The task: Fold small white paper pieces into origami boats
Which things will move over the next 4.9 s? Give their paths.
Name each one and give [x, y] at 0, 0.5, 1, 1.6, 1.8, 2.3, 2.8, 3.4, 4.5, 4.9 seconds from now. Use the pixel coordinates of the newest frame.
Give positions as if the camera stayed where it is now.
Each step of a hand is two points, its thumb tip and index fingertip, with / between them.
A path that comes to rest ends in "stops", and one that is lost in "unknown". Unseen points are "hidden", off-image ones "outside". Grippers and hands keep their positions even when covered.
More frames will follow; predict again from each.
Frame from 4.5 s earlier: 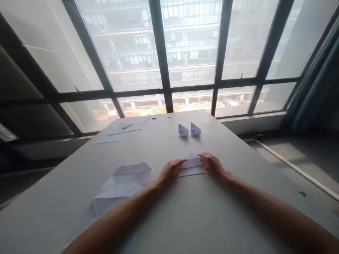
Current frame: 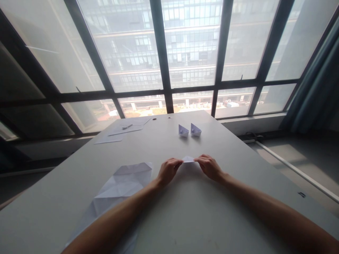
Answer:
left hand: [182, 163]/[185, 163] [176, 166]/[186, 164] [183, 168]/[188, 165] [188, 174]/[192, 162] [188, 174]/[191, 164] [187, 174]/[191, 165] [186, 173]/[191, 167] [187, 173]/[192, 165] stops
right hand: [199, 161]/[192, 162] [201, 162]/[193, 162] [198, 165]/[197, 169] [192, 176]/[185, 163] [192, 174]/[189, 161] [192, 170]/[194, 157] [199, 164]/[199, 154] [197, 165]/[197, 161] [198, 165]/[198, 160] [197, 165]/[197, 163]

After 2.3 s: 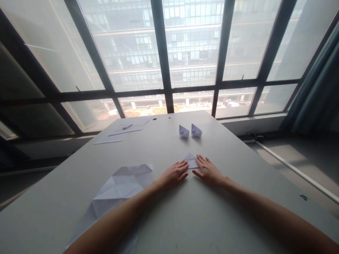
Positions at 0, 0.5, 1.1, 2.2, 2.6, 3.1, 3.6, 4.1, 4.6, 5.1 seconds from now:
right hand: [193, 171]/[194, 158] [199, 165]/[200, 155] [198, 166]/[197, 162] [198, 166]/[198, 160] [198, 166]/[198, 164] [198, 166]/[198, 164] [198, 166]/[198, 164] [198, 166]/[198, 164] [198, 166]/[198, 164] [192, 175]/[186, 165]

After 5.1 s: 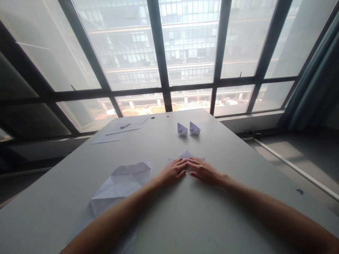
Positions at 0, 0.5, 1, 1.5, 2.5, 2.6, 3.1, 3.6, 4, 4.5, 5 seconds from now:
right hand: [191, 173]/[185, 163] [190, 175]/[186, 161] [190, 174]/[186, 161] [190, 173]/[186, 161] [190, 173]/[186, 162] [190, 172]/[186, 162] [196, 163]/[193, 166] [197, 164]/[194, 166] [198, 161]/[197, 155] stops

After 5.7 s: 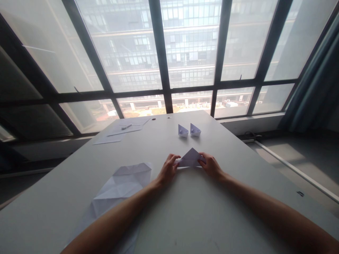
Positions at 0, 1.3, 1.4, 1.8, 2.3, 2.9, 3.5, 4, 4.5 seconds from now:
white paper folded into a triangle: [191, 159] [192, 157] [192, 157] [191, 158] [189, 155] [188, 153] stops
left hand: [178, 163]/[182, 159] [179, 163]/[181, 161] [179, 162]/[180, 162] [180, 164]/[181, 159] [177, 160]/[176, 161] [176, 159]/[175, 160] stops
right hand: [199, 161]/[196, 154] [202, 157]/[199, 152] [202, 157]/[198, 152] [201, 158]/[198, 152] [204, 155]/[202, 150] [202, 154]/[205, 151] [203, 153]/[204, 152] [201, 156]/[201, 156] [199, 156]/[198, 158]

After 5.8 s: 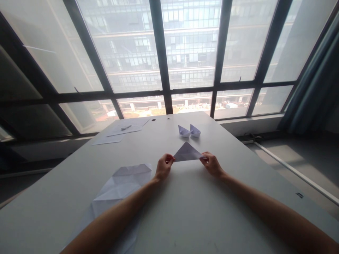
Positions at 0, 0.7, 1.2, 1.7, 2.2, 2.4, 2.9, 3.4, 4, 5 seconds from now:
white paper folded into a triangle: [187, 153] [188, 153] [188, 153] [187, 152] [187, 153] [187, 152] [188, 152] [187, 152] [188, 155] [189, 161]
right hand: [200, 158]/[200, 161] [203, 153]/[205, 150] [203, 154]/[205, 148] [203, 154]/[204, 153] [200, 160]/[199, 161] [199, 158]/[200, 161] [203, 153]/[205, 149] [203, 153]/[202, 149] [204, 154]/[202, 154] [204, 160]/[202, 158]

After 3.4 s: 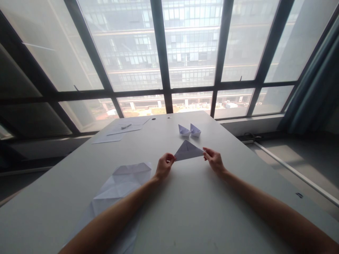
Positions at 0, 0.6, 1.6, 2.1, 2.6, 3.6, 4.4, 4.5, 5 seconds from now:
white paper folded into a triangle: [188, 151] [189, 154] [190, 160] [190, 159] [187, 160] [186, 160] [187, 160] stops
left hand: [176, 158]/[175, 159] [177, 159]/[177, 159] [176, 162]/[179, 162] [177, 165]/[180, 163] [178, 165]/[180, 167] [180, 165]/[180, 163] [180, 164]/[179, 163] [180, 163]/[180, 163] [180, 162]/[181, 159]
right hand: [203, 152]/[202, 149] [204, 154]/[203, 153] [204, 160]/[202, 157] [205, 160]/[203, 161] [198, 165]/[198, 168] [197, 165]/[195, 165] [197, 163]/[196, 161] [199, 163]/[195, 162] [200, 160]/[197, 153]

